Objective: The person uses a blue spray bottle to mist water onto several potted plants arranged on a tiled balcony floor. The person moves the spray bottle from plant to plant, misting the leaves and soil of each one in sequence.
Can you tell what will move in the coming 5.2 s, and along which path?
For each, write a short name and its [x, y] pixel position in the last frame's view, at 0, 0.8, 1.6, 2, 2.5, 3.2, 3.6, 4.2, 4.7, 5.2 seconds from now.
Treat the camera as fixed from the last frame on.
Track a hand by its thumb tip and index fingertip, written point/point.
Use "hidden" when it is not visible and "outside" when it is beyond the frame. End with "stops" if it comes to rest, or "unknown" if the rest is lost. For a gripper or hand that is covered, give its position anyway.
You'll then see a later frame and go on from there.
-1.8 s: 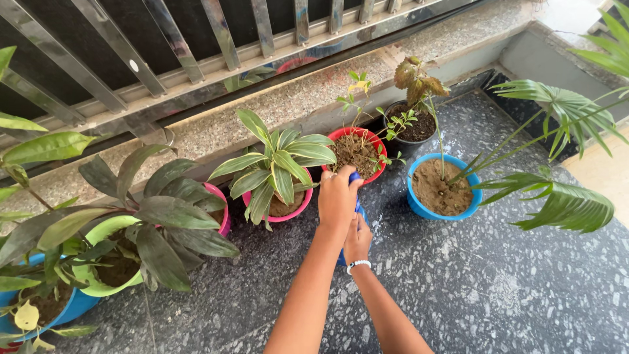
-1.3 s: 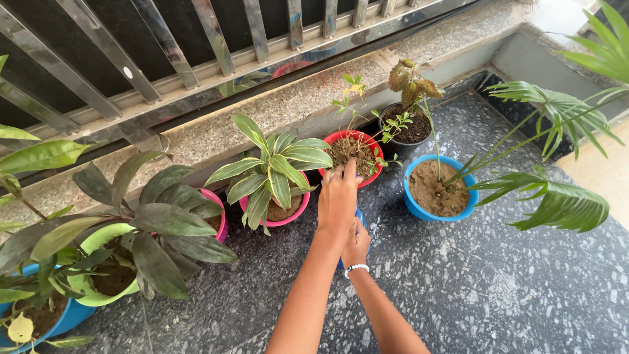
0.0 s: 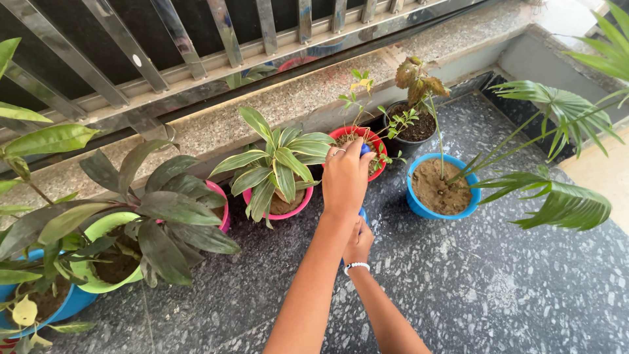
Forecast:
left hand: [373, 152]/[361, 138] [363, 191]/[354, 184] [359, 194]/[354, 180] [365, 168]/[361, 160] [373, 158]/[366, 149] [361, 187]/[357, 186] [371, 142]/[361, 127] [364, 191]/[356, 178] [370, 154]/[361, 144] [374, 148]/[359, 135]
right hand: [357, 217]/[348, 223] [356, 216]/[346, 221] [353, 215]/[344, 221] [354, 215]/[345, 221] [356, 216]/[346, 221] [353, 215]/[348, 213] [355, 217]/[346, 226] [342, 220]/[348, 214] [345, 218]/[346, 213] [354, 214]/[345, 221]

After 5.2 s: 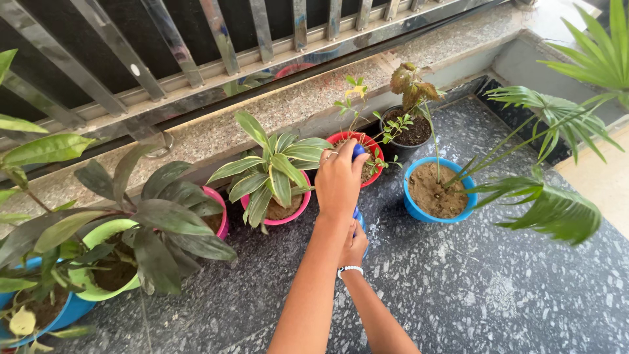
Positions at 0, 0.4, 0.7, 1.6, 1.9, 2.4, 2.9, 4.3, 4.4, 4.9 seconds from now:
blue pump spray bottle: [356, 232] [356, 233] [357, 233] [351, 236] [355, 235] [349, 234] [356, 236] [354, 234] [355, 234] [345, 244]
left hand: [368, 154]/[354, 140] [363, 188]/[352, 180] [359, 198]/[349, 191] [366, 172]/[358, 160] [357, 199]/[352, 193] [359, 149]/[352, 137] [361, 188]/[354, 177] [359, 199]/[351, 188] [358, 199]/[351, 186] [346, 189]/[338, 178]
right hand: [352, 219]/[343, 226] [353, 219]/[344, 225] [352, 219]/[344, 223] [353, 219]/[342, 232] [353, 221]/[346, 223] [349, 219]/[342, 235] [354, 220]/[345, 225] [352, 220]/[345, 226] [352, 220]/[346, 226] [338, 224]/[334, 233]

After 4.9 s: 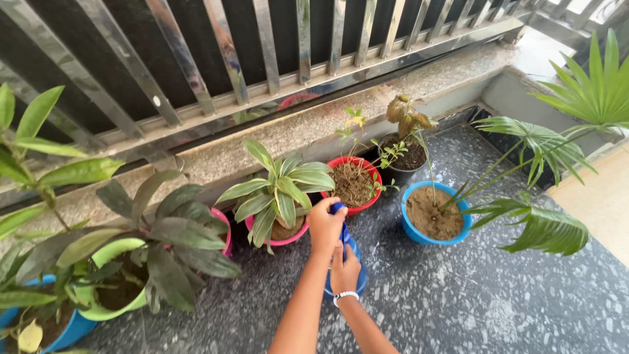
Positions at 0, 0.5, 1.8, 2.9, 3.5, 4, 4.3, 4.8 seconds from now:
blue pump spray bottle: [345, 261] [306, 281] [304, 273] [244, 305] [234, 305] [236, 304] stops
left hand: [346, 208]/[338, 198] [299, 219]/[291, 213] [294, 217]/[288, 212] [195, 239]/[199, 237] [184, 241]/[185, 237] [191, 241]/[194, 237] [195, 242]/[198, 237] [210, 250]/[212, 245]
right hand: [338, 242]/[334, 251] [300, 254]/[296, 271] [299, 248]/[297, 263] [227, 280]/[233, 299] [218, 286]/[220, 299] [220, 283]/[223, 298] [222, 280]/[226, 298] [225, 280]/[228, 298]

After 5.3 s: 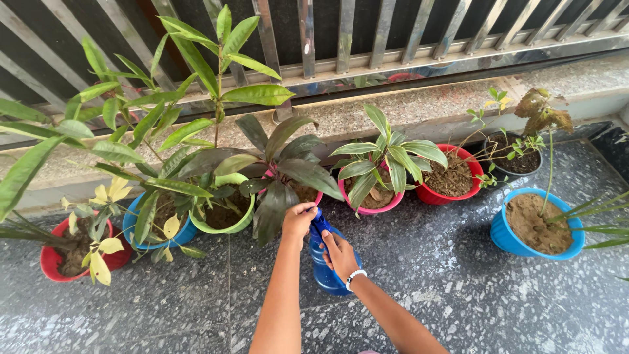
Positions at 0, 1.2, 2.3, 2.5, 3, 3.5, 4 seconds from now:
blue pump spray bottle: [331, 256] [258, 274] [258, 274] [259, 274] stops
left hand: [316, 208]/[316, 204] [231, 231]/[235, 252] [228, 228]/[241, 239] [231, 225]/[242, 241] [230, 228]/[243, 240] stops
right hand: [325, 231]/[322, 248] [235, 239]/[232, 250] [236, 233]/[232, 245] stops

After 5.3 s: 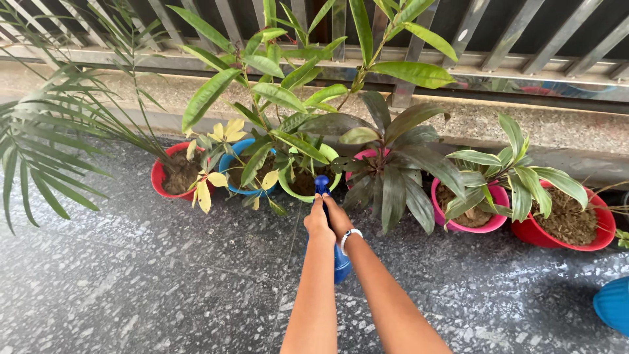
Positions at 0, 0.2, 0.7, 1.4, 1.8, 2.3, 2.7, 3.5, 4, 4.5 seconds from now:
blue pump spray bottle: [335, 245] [336, 245] [335, 244] [336, 244] [336, 245] [322, 242] [287, 232] [286, 238] stops
left hand: [317, 195]/[324, 207] [317, 195]/[323, 208] [320, 194]/[325, 206] [320, 197]/[324, 206] [319, 198]/[323, 210] [300, 191]/[306, 208] [277, 197]/[279, 213] [270, 207]/[271, 213] stops
right hand: [326, 195]/[317, 207] [326, 197]/[319, 207] [326, 198]/[319, 209] [325, 201]/[318, 212] [325, 202]/[317, 212] [304, 190]/[295, 213] [275, 195]/[274, 215] [268, 204]/[265, 216] [272, 203]/[268, 217] [274, 203]/[270, 214]

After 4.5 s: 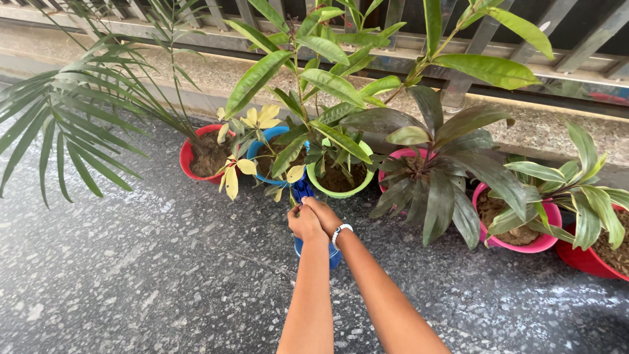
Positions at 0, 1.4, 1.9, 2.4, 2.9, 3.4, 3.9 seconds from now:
blue pump spray bottle: [316, 234] [372, 246] [373, 246] [373, 245] [373, 246] [400, 264] [467, 287]
left hand: [304, 200]/[302, 205] [361, 198]/[358, 208] [361, 201]/[357, 207] [360, 202]/[357, 206] [363, 196]/[362, 204] [406, 203]/[379, 203] [480, 238]/[474, 222]
right hand: [305, 197]/[300, 207] [363, 193]/[355, 209] [362, 196]/[354, 207] [362, 198]/[354, 207] [365, 194]/[356, 205] [410, 208]/[400, 218] [472, 240]/[459, 257]

